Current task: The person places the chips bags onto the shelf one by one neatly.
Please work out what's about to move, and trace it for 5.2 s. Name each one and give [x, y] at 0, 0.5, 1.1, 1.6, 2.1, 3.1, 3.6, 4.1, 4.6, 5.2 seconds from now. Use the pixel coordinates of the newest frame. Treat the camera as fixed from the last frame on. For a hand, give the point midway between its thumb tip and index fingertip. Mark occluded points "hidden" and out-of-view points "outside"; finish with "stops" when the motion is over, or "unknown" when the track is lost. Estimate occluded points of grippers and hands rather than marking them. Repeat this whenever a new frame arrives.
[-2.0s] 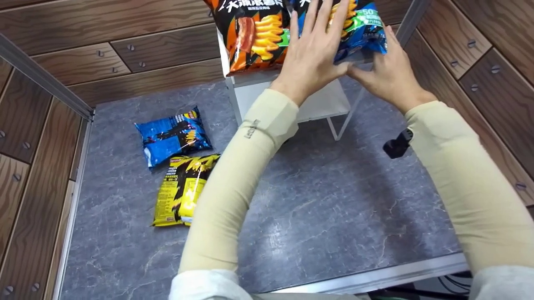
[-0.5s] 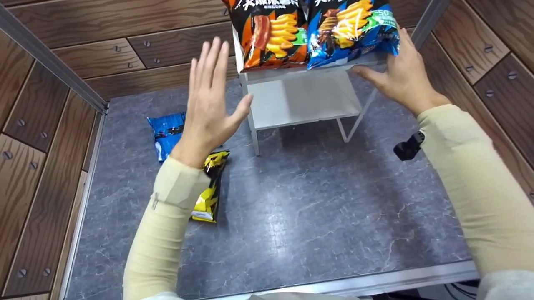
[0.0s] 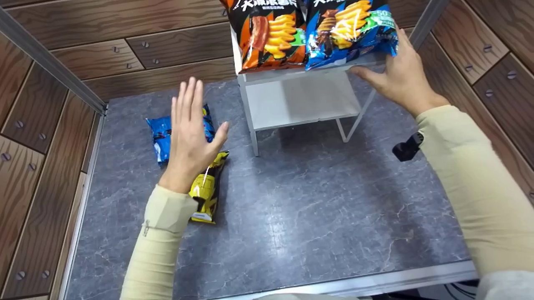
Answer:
yellow and black chips bag: [204, 187] [204, 187] [204, 187] [193, 187] [194, 188] [210, 177] [216, 178] [222, 180] stops
left hand: [223, 107] [214, 142] [213, 164] [218, 175] [217, 176] [208, 168] [214, 171] [217, 180] [202, 167] [251, 175]

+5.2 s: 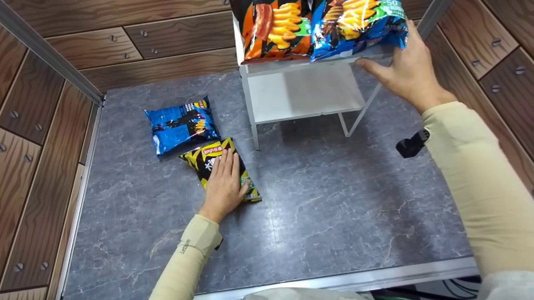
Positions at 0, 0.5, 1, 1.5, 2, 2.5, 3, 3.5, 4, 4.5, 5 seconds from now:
yellow and black chips bag: [221, 174] [218, 174] [218, 174] [218, 173] [220, 172] [228, 173] [237, 177] [270, 174] [298, 165] [311, 135] [316, 110]
left hand: [251, 169] [253, 177] [249, 186] [240, 186] [232, 182] [233, 183] [239, 184] [264, 180] [287, 171] [304, 147] [321, 121]

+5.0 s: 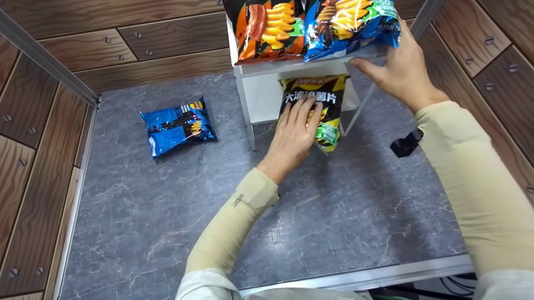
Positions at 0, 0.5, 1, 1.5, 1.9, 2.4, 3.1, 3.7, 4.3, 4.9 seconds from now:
yellow and black chips bag: [311, 110] [317, 100] [328, 85] stops
left hand: [316, 121] [333, 108] [345, 101] [340, 89] [345, 95] [342, 106] [314, 139] [262, 148] [218, 132] [205, 136]

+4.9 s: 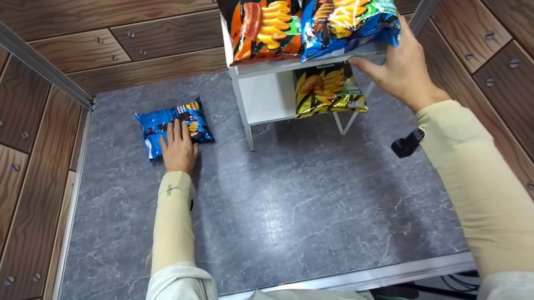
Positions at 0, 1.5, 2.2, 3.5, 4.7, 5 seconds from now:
blue and black chips bag: [174, 128] [187, 144] [196, 158] [213, 168] [212, 176] [212, 176]
left hand: [202, 137] [209, 152] [209, 156] [202, 162] [227, 165] [242, 185]

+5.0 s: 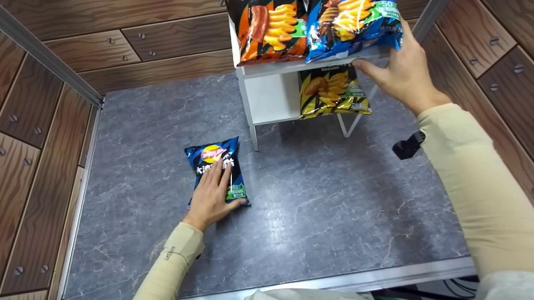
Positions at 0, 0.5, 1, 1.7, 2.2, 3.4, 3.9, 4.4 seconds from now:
blue and black chips bag: [217, 173] [216, 173] [214, 172] [217, 169] [228, 168] [257, 162] [280, 135] [283, 108]
left hand: [246, 184] [246, 191] [239, 186] [231, 179] [230, 181] [246, 174] [265, 149] [286, 120]

